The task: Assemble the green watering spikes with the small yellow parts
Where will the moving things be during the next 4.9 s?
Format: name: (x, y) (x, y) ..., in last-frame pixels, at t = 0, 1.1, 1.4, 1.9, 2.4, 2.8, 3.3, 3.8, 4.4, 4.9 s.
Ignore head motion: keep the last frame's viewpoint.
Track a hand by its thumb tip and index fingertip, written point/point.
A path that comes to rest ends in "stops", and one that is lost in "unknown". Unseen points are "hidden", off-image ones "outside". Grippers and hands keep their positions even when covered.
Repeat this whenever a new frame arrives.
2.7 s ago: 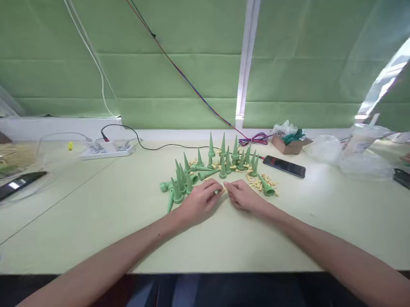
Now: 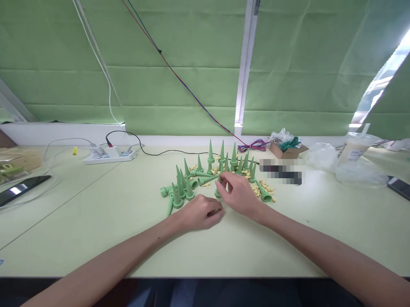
green watering spike: (219, 185) (185, 159) stops
green watering spike: (206, 180) (206, 180) (206, 180) hidden hidden hidden (199, 182) (211, 188) (222, 194) (220, 188)
left hand: (221, 210)/(212, 220) (221, 211)/(216, 219) (221, 211)/(216, 219) (221, 211)/(216, 219) (223, 212)/(219, 219) (224, 211)/(219, 219) (224, 211)/(217, 220) (223, 210)/(217, 219) (221, 206)/(214, 216) (215, 184)/(214, 185)
right hand: (219, 183)/(222, 189) (184, 153)/(188, 159) (182, 154)/(186, 156) (198, 177)/(193, 176) (203, 181)/(191, 182) (205, 181)/(200, 186) (206, 184)/(200, 187) (213, 188)/(207, 194) (225, 196)/(216, 200) (224, 188)/(219, 181)

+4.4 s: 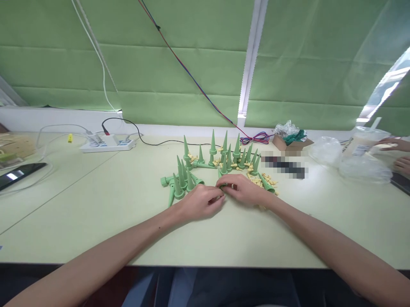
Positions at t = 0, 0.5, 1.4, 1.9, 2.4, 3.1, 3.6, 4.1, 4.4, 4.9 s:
green watering spike: (224, 185) (222, 179) (214, 182) stops
small yellow valve: hidden (220, 203) (224, 201) (233, 179) (223, 181) (226, 182) stops
left hand: (221, 198)/(214, 207) (216, 175)/(215, 177) (218, 180)/(220, 171) (219, 184)/(217, 164) (220, 180)/(215, 184) (216, 179)/(218, 172) (217, 179)/(218, 182) (217, 180)/(219, 170) stops
right hand: (225, 187)/(217, 191) (226, 179)/(220, 173) (222, 206)/(226, 207) (235, 178)/(238, 181) (226, 180)/(223, 180) (227, 184)/(226, 185) (229, 185)/(228, 185) (230, 185)/(227, 186) (230, 187)/(227, 186) (234, 184)/(229, 188)

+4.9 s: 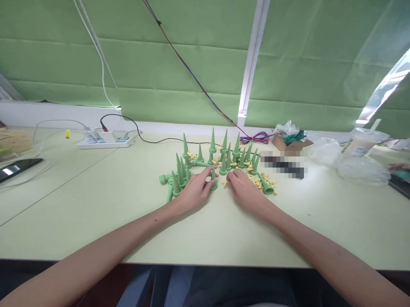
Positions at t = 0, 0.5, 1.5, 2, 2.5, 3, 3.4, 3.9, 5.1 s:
small yellow valve: (226, 183) (226, 179) (220, 177) (225, 174) (225, 174) (222, 178) (221, 178) (221, 177) (225, 175)
left hand: (215, 179)/(220, 169) (214, 175)/(211, 167) (216, 177)/(211, 188) (212, 174)/(212, 174) (216, 179)/(213, 183) (217, 180)/(214, 185) (218, 180)/(213, 185) (219, 181)/(215, 185) (217, 184)/(221, 174)
right hand: (233, 183)/(228, 187) (229, 179)/(227, 183) (223, 180)/(221, 183) (226, 176)/(225, 181) (227, 175)/(225, 181) (225, 179)/(224, 185) (225, 179)/(224, 185) (225, 178)/(224, 185) (226, 175)/(228, 184)

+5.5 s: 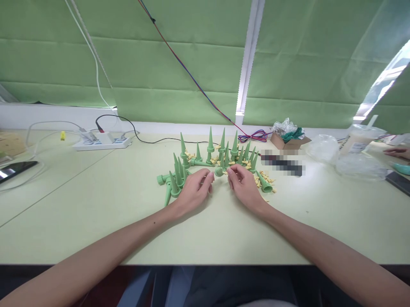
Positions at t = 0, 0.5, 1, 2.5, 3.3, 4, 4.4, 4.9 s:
green watering spike: (219, 171) (219, 177) (221, 182) (217, 179) stops
left hand: (214, 173)/(213, 185) (216, 174)/(213, 194) (219, 179)/(216, 191) (211, 183)/(222, 178) (210, 182)/(216, 173) (213, 172)/(212, 187) (215, 175)/(214, 184) (219, 181)/(215, 180)
right hand: (228, 170)/(228, 177) (226, 172)/(226, 179) (226, 172)/(227, 180) (224, 175)/(225, 183) (225, 174)/(229, 188) (222, 177)/(224, 186) (222, 176)/(228, 189) (223, 175)/(230, 189)

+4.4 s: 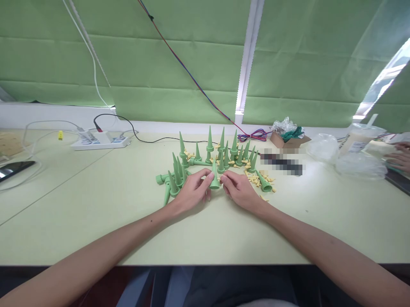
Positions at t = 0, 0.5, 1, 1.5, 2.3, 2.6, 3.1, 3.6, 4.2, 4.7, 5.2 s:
green watering spike: (215, 179) (216, 177) (217, 177) (220, 172) (217, 182) (219, 183) (220, 180) (219, 182) (217, 176) (217, 179) (217, 180)
left hand: (215, 174)/(214, 184) (219, 181)/(214, 180) (217, 182)/(218, 181) (215, 175)/(212, 177) (216, 176)/(211, 189) (219, 180)/(208, 188) (217, 185)/(219, 183) (212, 185)/(222, 180) (213, 174)/(208, 189) (218, 178)/(211, 191) (220, 184)/(216, 191)
right hand: (221, 176)/(228, 189) (222, 175)/(230, 189) (222, 173)/(230, 191) (228, 168)/(228, 183) (223, 175)/(227, 186) (225, 173)/(229, 187) (225, 172)/(233, 192) (223, 172)/(231, 190) (225, 171)/(230, 186) (222, 175)/(229, 186) (221, 175)/(228, 188)

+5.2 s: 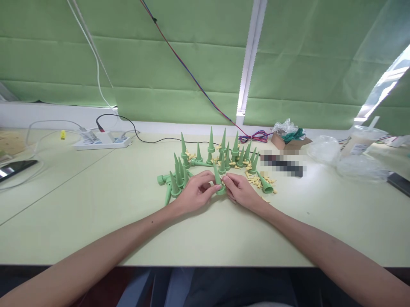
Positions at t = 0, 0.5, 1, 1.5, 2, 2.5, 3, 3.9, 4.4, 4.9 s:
small yellow valve: (223, 179) (224, 182) (229, 173) (224, 177) (224, 177) (225, 179) hidden hidden hidden hidden
left hand: (221, 186)/(217, 192) (219, 186)/(220, 188) (218, 180)/(213, 182) (219, 176)/(216, 194) (222, 181)/(216, 190) (222, 184)/(210, 185) (218, 185)/(219, 183) (215, 177)/(214, 184) (219, 176)/(219, 190) (221, 183)/(213, 189)
right hand: (222, 176)/(230, 189) (225, 173)/(230, 189) (232, 168)/(232, 183) (227, 173)/(229, 188) (226, 174)/(229, 187) (226, 174)/(229, 187) (226, 173)/(229, 192) (228, 171)/(229, 188) (222, 177)/(227, 191) (222, 176)/(227, 193)

